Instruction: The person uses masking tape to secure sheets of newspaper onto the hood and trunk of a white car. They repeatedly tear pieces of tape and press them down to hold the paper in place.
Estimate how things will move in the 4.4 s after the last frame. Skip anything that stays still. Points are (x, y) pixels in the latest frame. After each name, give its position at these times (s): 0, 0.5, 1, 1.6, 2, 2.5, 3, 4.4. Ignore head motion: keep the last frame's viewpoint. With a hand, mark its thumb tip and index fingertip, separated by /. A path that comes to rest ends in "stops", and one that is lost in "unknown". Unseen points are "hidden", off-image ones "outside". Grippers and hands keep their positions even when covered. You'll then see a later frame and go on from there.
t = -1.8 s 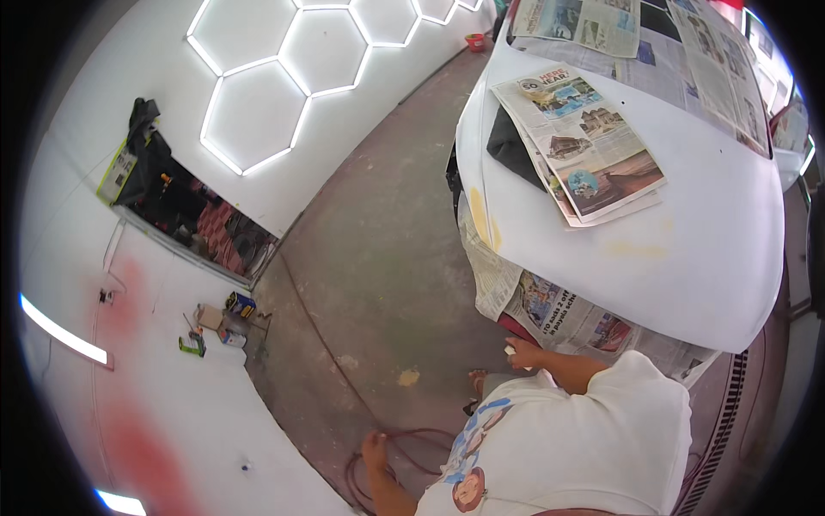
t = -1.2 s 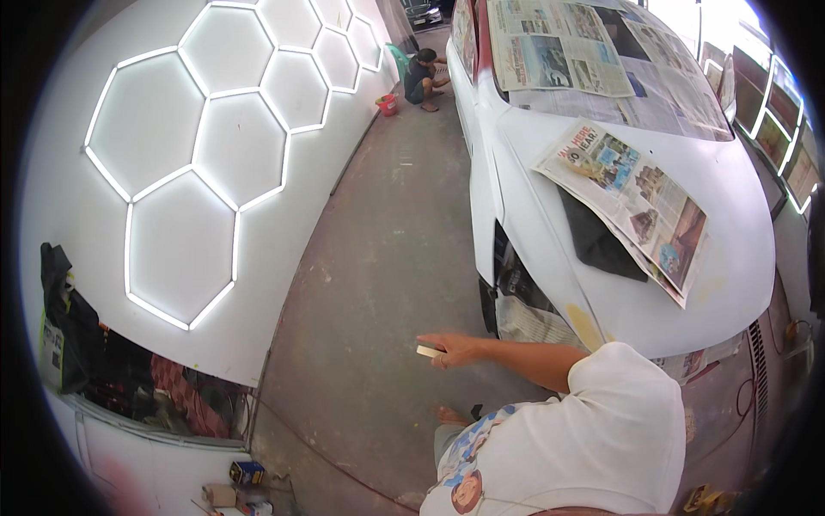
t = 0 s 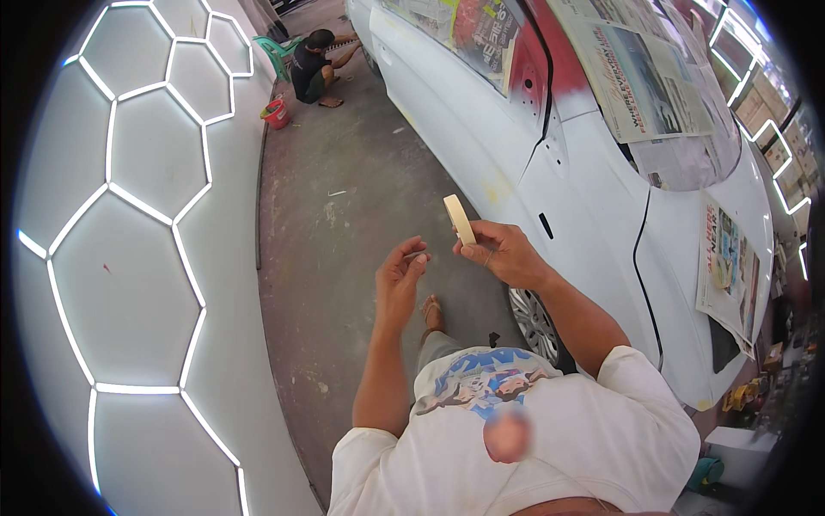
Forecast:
roll of masking tape: (459, 221) (449, 133) (456, 120) (478, 133) (484, 140) (484, 145) (500, 138) (496, 153)
left hand: (422, 258)/(421, 243) (434, 153)/(432, 134) (438, 136)/(435, 123) (455, 138)/(453, 126) (463, 143)/(461, 132) (462, 147)/(462, 134) (482, 146)/(478, 130) (463, 150)/(473, 140)
right hand: (462, 249)/(458, 240) (433, 153)/(436, 147) (437, 140)/(438, 131) (454, 149)/(456, 137) (458, 151)/(462, 146) (458, 153)/(461, 151) (477, 153)/(481, 145) (468, 166)/(476, 160)

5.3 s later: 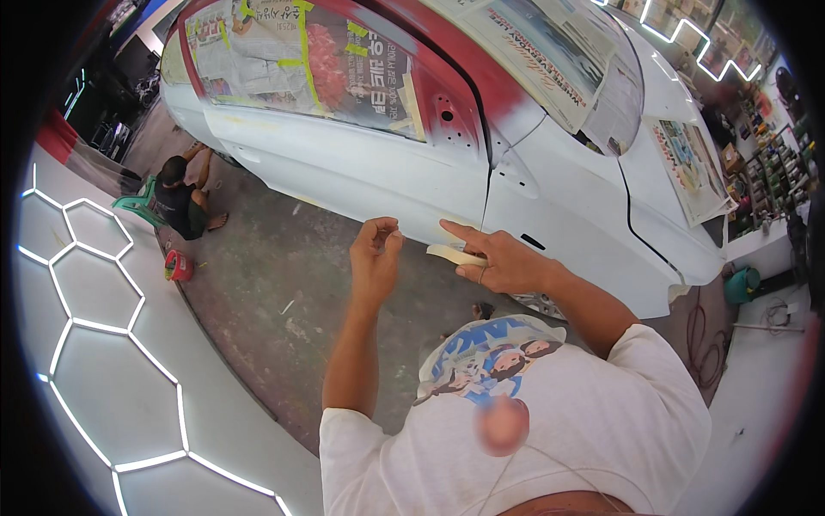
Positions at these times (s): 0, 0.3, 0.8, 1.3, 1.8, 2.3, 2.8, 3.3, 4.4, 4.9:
roll of masking tape: (456, 255) (469, 272) (524, 266) (591, 250) (620, 228) (621, 189) (619, 154) (616, 161) (611, 158) (610, 158)
left hand: (403, 232)/(395, 223) (449, 261)/(447, 256) (496, 256)/(492, 257) (562, 220)/(559, 215) (579, 190)/(576, 187) (555, 93)/(548, 87) (529, 99)/(525, 94) (525, 101)/(522, 103) (511, 102)/(511, 100) (532, 112)/(535, 105)
right hand: (462, 273)/(442, 219) (464, 287)/(446, 236) (518, 282)/(504, 233) (590, 254)/(571, 231) (617, 223)/(608, 233) (612, 133)/(610, 136) (584, 148)/(578, 140) (582, 151)/(578, 146) (573, 147)/(568, 143) (574, 147)/(566, 142)

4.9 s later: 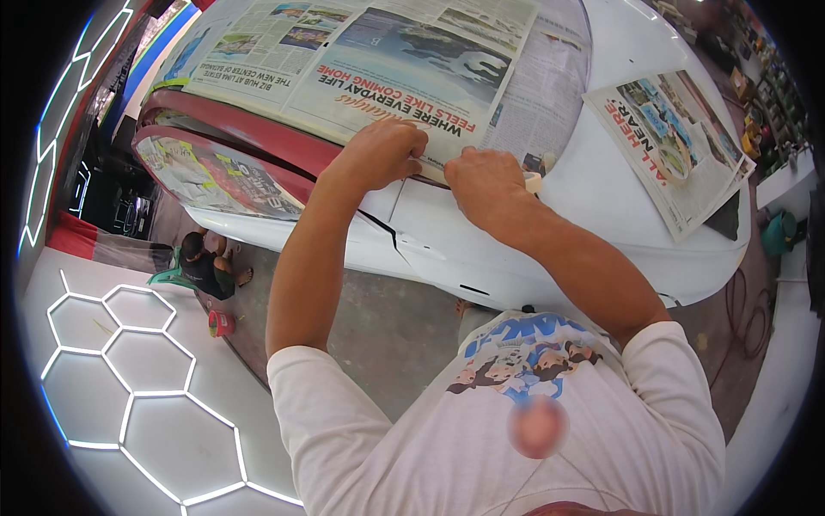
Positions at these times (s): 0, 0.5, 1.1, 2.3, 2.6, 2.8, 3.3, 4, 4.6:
roll of masking tape: (531, 183) (536, 183) hidden (549, 162) (551, 162) (549, 162) (550, 161) hidden hidden
left hand: (410, 166)/(410, 156) (414, 169)/(413, 160) (416, 171)/(414, 159) (424, 176)/(433, 159) (427, 177)/(435, 159) (434, 179)/(435, 162) (457, 183)/(454, 161) (458, 181)/(456, 162) (463, 184)/(459, 163)
right hand: (471, 190)/(464, 184) (472, 188)/(469, 176) (514, 194)/(482, 186) (512, 203)/(508, 200) (508, 196)/(481, 187) (510, 200)/(499, 196) (516, 201)/(512, 199) (534, 192)/(514, 191) (528, 197)/(530, 202)

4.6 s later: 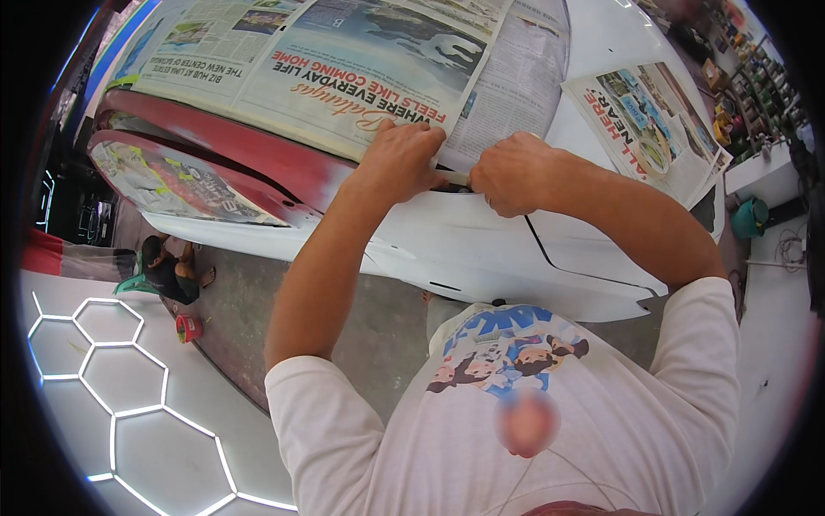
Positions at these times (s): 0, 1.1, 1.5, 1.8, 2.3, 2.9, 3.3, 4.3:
roll of masking tape: hidden (531, 139) (532, 141) (533, 142) (536, 143) hidden hidden (544, 166)
left hand: (433, 178)/(428, 155) (441, 175)/(444, 156) (447, 179)/(445, 156) (451, 180)/(456, 166) (448, 171)/(454, 170) (454, 164)/(453, 164) (460, 166)/(455, 162) (460, 159)/(462, 164)
right hand: (504, 192)/(506, 197) (507, 200)/(506, 200) (504, 200)/(505, 201) (503, 197)/(508, 199) (508, 198)/(512, 200) (505, 188)/(507, 187) (502, 186)/(500, 180) (496, 186)/(492, 180)

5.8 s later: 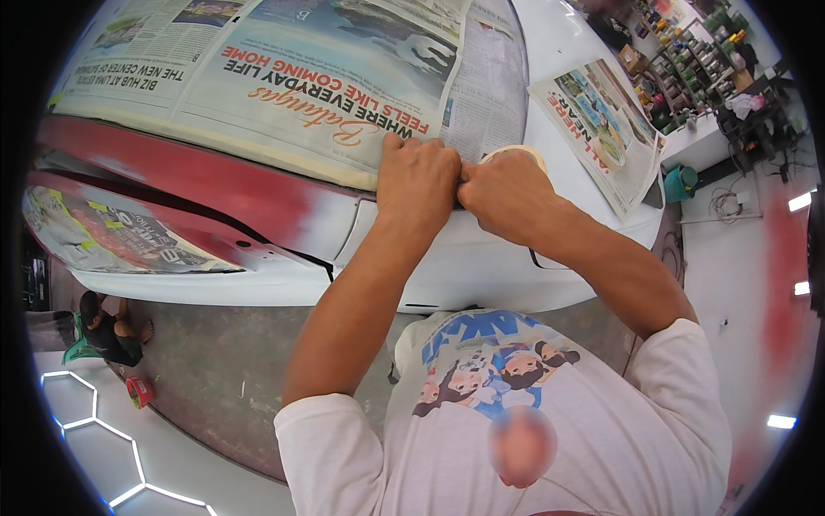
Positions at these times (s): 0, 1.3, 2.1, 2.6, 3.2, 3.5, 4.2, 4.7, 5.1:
roll of masking tape: (518, 160) (588, 192) (587, 198) (623, 197) (616, 206) (609, 204) (596, 208) (606, 215) (615, 215)
left hand: (437, 176)/(441, 177) (441, 197)/(441, 176) (422, 201)/(446, 192) (354, 160)/(369, 105) (346, 169)/(362, 105) (337, 189)/(342, 145) (324, 194)/(318, 136) (319, 196)/(315, 164) (370, 204)/(337, 191)
right hand: (488, 198)/(484, 199) (591, 198)/(591, 190) (591, 198)/(590, 193) (632, 195)/(629, 182) (627, 198)/(623, 188) (622, 198)/(616, 188) (609, 198)/(602, 188) (616, 206)/(611, 196) (625, 206)/(622, 195)

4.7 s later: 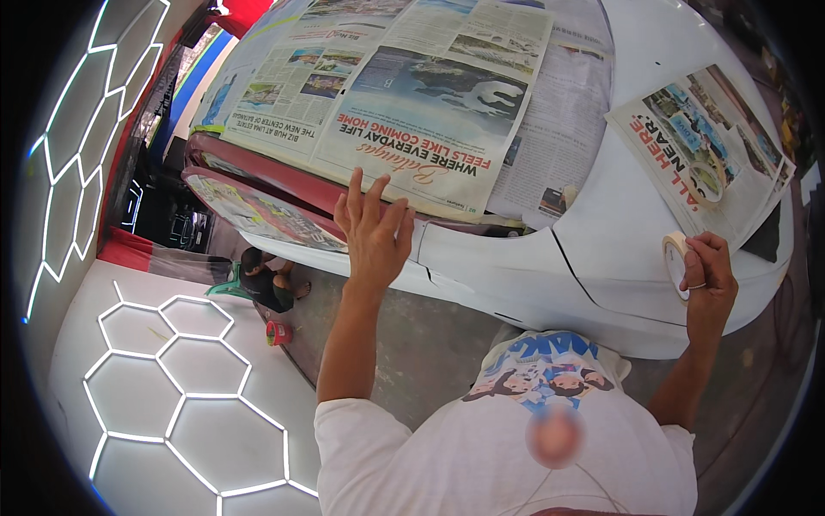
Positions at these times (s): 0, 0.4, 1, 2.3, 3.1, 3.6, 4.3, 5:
roll of masking tape: (677, 263) (677, 264) (682, 276) (674, 275) (667, 281) (664, 181) (504, 134) (499, 139)
left hand: (409, 216)/(405, 195) (447, 226)/(427, 214) (420, 226)/(413, 216) (471, 187)/(469, 148) (477, 179)/(481, 166) (474, 182)/(476, 155) (476, 186)/(476, 161) (472, 180)/(478, 171)
right hand: (689, 253)/(687, 240) (691, 255)/(690, 241) (698, 267)/(696, 252) (684, 277)/(682, 247) (671, 286)/(670, 261) (640, 193)/(669, 147) (503, 174)/(478, 132) (501, 163)/(470, 138)

